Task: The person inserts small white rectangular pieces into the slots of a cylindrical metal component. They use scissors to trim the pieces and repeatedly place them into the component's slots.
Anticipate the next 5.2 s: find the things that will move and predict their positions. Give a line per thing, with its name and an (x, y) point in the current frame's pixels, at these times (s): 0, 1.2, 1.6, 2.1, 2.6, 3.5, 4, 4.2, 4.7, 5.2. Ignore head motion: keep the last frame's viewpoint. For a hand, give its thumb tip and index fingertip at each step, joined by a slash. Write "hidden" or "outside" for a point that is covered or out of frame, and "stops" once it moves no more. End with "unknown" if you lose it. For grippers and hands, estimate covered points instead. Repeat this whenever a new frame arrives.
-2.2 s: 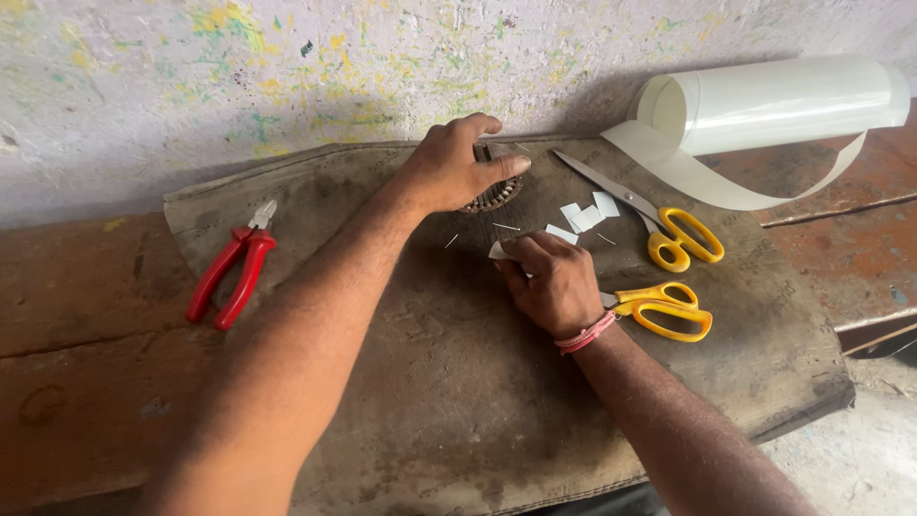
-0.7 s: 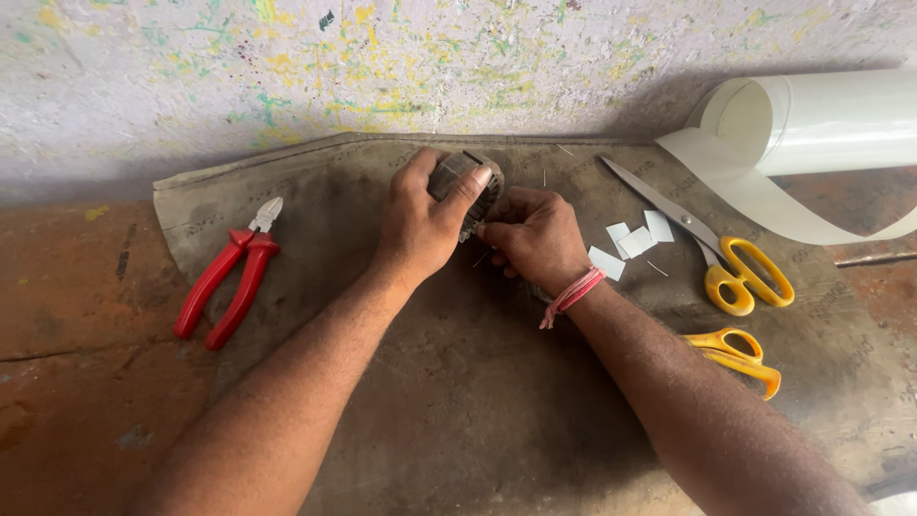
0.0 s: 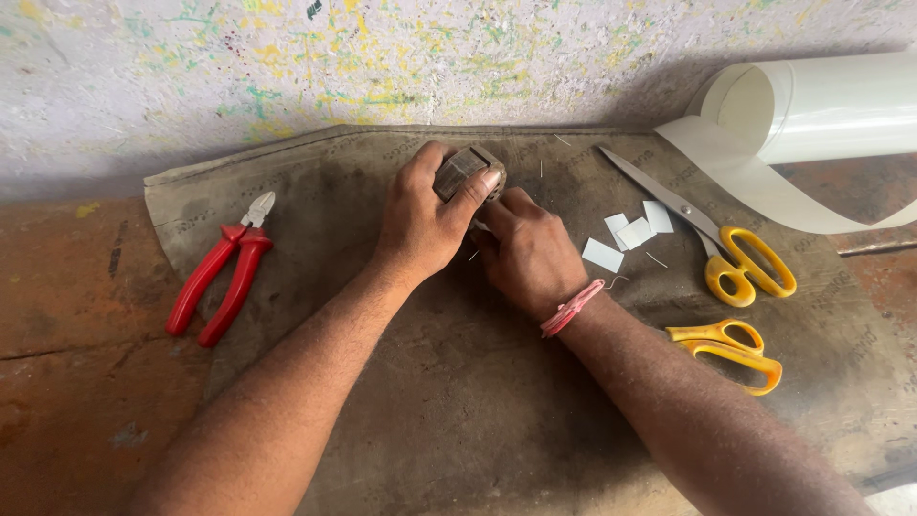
cylindrical slotted metal stator: (470, 181) (474, 193) (477, 196) stops
left hand: (494, 174)/(466, 168) (468, 162)/(470, 176) (472, 164)/(474, 178) (474, 166)/(476, 182) (476, 165)/(476, 186) (476, 166)/(470, 191) (480, 163)/(462, 185) (479, 167)/(456, 195) (479, 165)/(466, 195) (482, 165)/(469, 195)
right hand: (483, 240)/(481, 215) (493, 239)/(511, 134) (483, 227)/(502, 147) (482, 225)/(503, 156) (482, 229)/(501, 162) (483, 220)/(506, 166) (487, 228)/(500, 156) (485, 226)/(501, 161) (484, 226)/(503, 165) (486, 228)/(513, 182)

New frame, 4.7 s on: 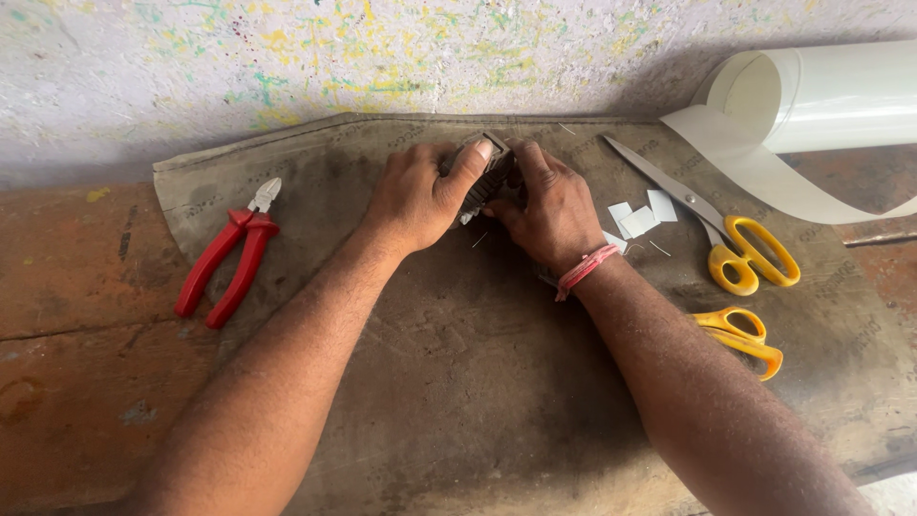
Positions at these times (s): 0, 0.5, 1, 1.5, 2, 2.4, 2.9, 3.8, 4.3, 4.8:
smaller yellow-handled scissors: (714, 328) (714, 328) (714, 328) (714, 328) (714, 328) (714, 328) (714, 328) (714, 328) (658, 325) (679, 295)
small white rectangular piece: (616, 242) (616, 242) (616, 242) (616, 242) (616, 242) (614, 257) (597, 261) (528, 298) (517, 325) (511, 352)
left hand: (483, 146)/(471, 180) (487, 147)/(473, 179) (480, 149)/(451, 138) (463, 202)/(441, 165) (448, 183)/(446, 140) (458, 191)/(450, 127) (456, 187)/(446, 136) (533, 238)/(533, 234) (525, 265)/(530, 264) (526, 266)/(528, 238)
right hand: (488, 210)/(508, 149) (490, 212)/(518, 166) (520, 193)/(530, 156) (570, 163)/(591, 147) (571, 167)/(592, 153) (600, 245)/(613, 227) (593, 247)/(600, 227) (553, 252)/(557, 225) (589, 304)/(599, 266) (536, 284)/(528, 261)

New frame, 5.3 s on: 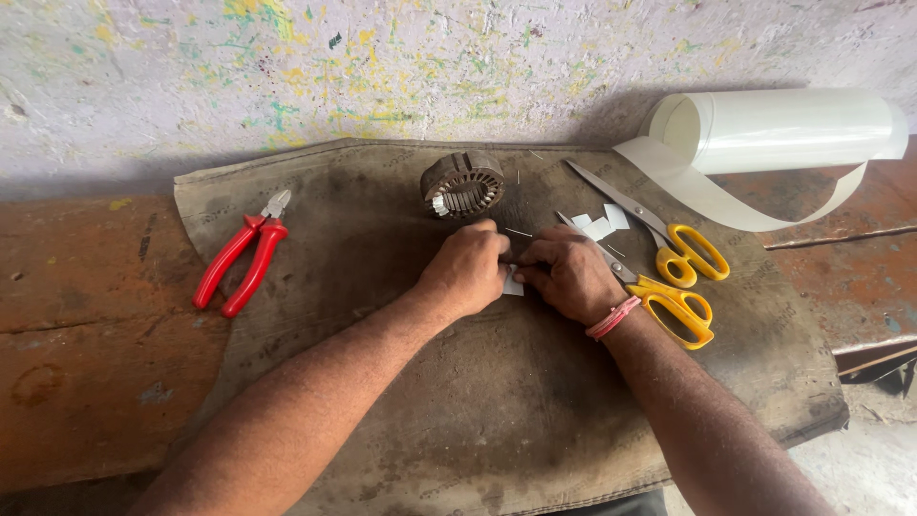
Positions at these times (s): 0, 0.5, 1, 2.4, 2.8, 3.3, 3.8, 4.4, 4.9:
smaller yellow-handled scissors: (635, 281) (635, 281) (635, 281) (679, 305) (667, 309) (643, 300) (652, 295) (636, 289) (633, 296)
left hand: (506, 270)/(502, 260) (499, 267)/(499, 269) (500, 271)/(500, 269) (506, 283)/(506, 283) (519, 268)/(500, 258) (493, 267)/(488, 269) (493, 300)/(479, 299) (493, 302)/(482, 297) (495, 299)/(484, 292)
right hand: (519, 278)/(524, 265) (522, 279)/(524, 270) (523, 278)/(521, 271) (588, 248)/(590, 238) (580, 263)/(570, 238) (530, 274)/(546, 269) (535, 261)/(545, 256) (521, 269)/(527, 252) (525, 261)/(534, 256)

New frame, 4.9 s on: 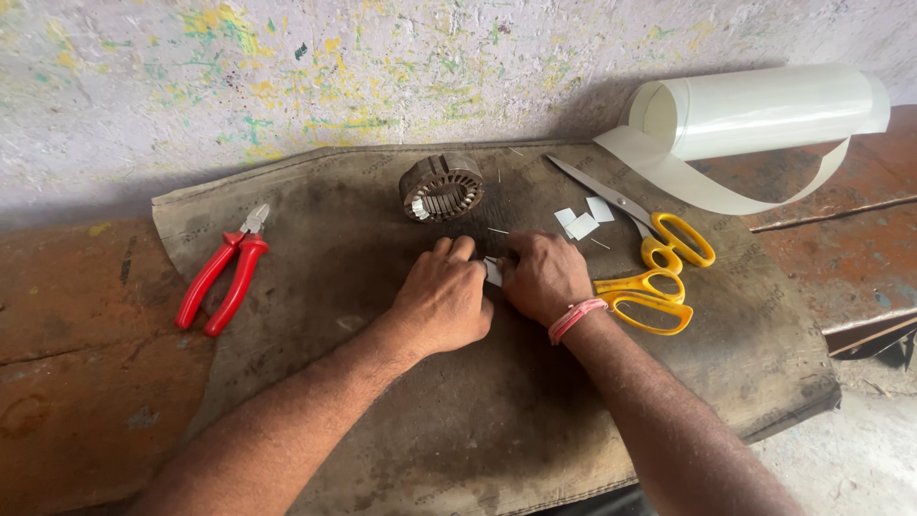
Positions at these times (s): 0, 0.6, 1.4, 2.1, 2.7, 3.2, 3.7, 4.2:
smaller yellow-handled scissors: (612, 290) (605, 287) (617, 300) (614, 301) (616, 301) (585, 295) stops
small white rectangular piece: (493, 272) (493, 262) (499, 261) (492, 261) (498, 264) (500, 246) (442, 206) (432, 201)
left hand: (474, 302)/(463, 294) (495, 303)/(475, 261) (465, 268)/(491, 236) (466, 268)/(487, 241) (485, 262)/(489, 241) (483, 253)/(487, 239) (407, 177)/(398, 137) (416, 187)/(415, 158)
right hand: (503, 261)/(511, 255) (511, 275)/(503, 262) (528, 290)/(502, 275) (523, 289)/(496, 263) (524, 303)/(506, 287) (506, 263)/(512, 228) (448, 235)/(445, 217) (451, 236)/(436, 205)

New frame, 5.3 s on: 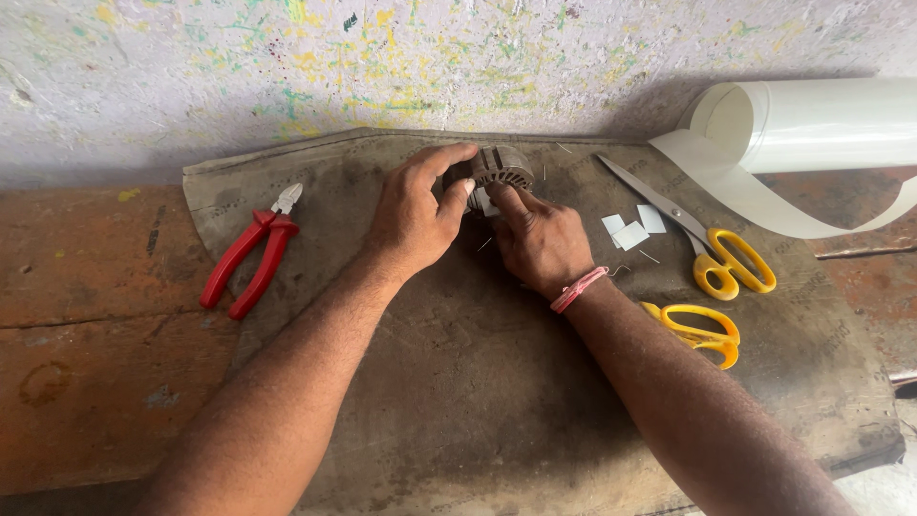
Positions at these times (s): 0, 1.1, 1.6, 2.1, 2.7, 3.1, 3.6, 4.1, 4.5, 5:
large yellow-handled scissors: (689, 224) (689, 224) (700, 215) (572, 242) (558, 249) stops
small white rectangular piece: (487, 202) (516, 222) (505, 217) (502, 175) (501, 109) (496, 108) stops
left hand: (468, 183)/(471, 150) (524, 225)/(521, 220) (504, 217)/(506, 226) (500, 172)/(502, 185) (502, 112)/(501, 132) (497, 112)/(496, 132) (495, 115)/(497, 131) (495, 116)/(495, 134) (494, 118)/(492, 137) (493, 117)/(488, 138)
right hand: (498, 223)/(493, 189) (605, 231)/(614, 205) (719, 256)/(731, 221) (605, 319)/(570, 260) (593, 325)/(566, 261) (582, 327)/(563, 262) (576, 324)/(562, 262) stops

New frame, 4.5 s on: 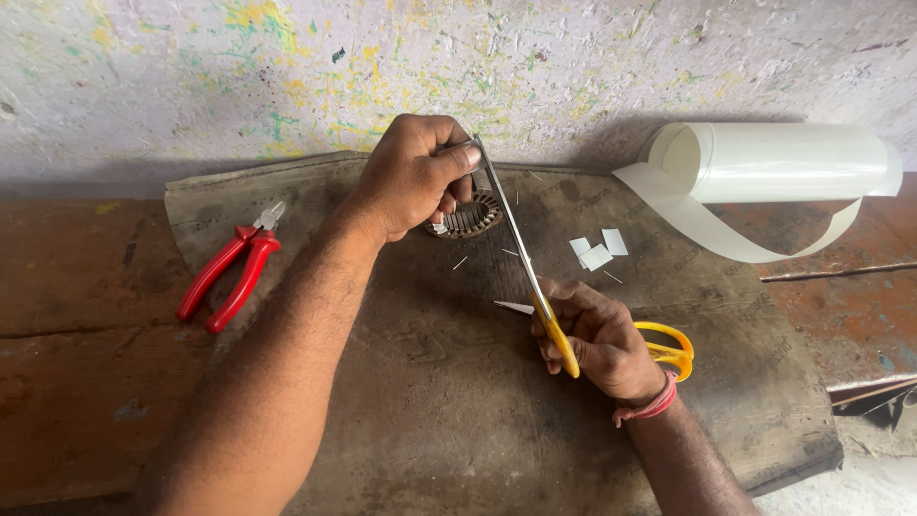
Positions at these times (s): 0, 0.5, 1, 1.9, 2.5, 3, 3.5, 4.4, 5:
large yellow-handled scissors: (529, 268) (528, 271) (574, 252) (677, 272) stops
smaller yellow-handled scissors: (656, 344) (656, 344) (656, 344) (618, 309) (651, 301) (651, 301) (651, 301) (651, 301) (667, 348)
small white rectangular piece: (473, 146) (471, 147) (474, 169) (522, 289) (519, 309) (515, 308) (517, 310) (514, 316) (518, 319)
left hand: (474, 152)/(471, 169) (473, 152)/(468, 170) (483, 152)/(483, 170) (511, 277)/(519, 276) (512, 296)/(520, 272) (508, 298)/(515, 258) (500, 296)/(513, 276) (498, 298)/(513, 288) (512, 329)/(508, 304)
right hand: (548, 343)/(535, 286) (549, 344)/(535, 287) (587, 321)/(582, 285) (613, 315)/(609, 304) (531, 307)/(521, 282) (522, 302)/(514, 285) (530, 306)/(519, 301) (538, 320)/(524, 311) (626, 271)/(625, 241)

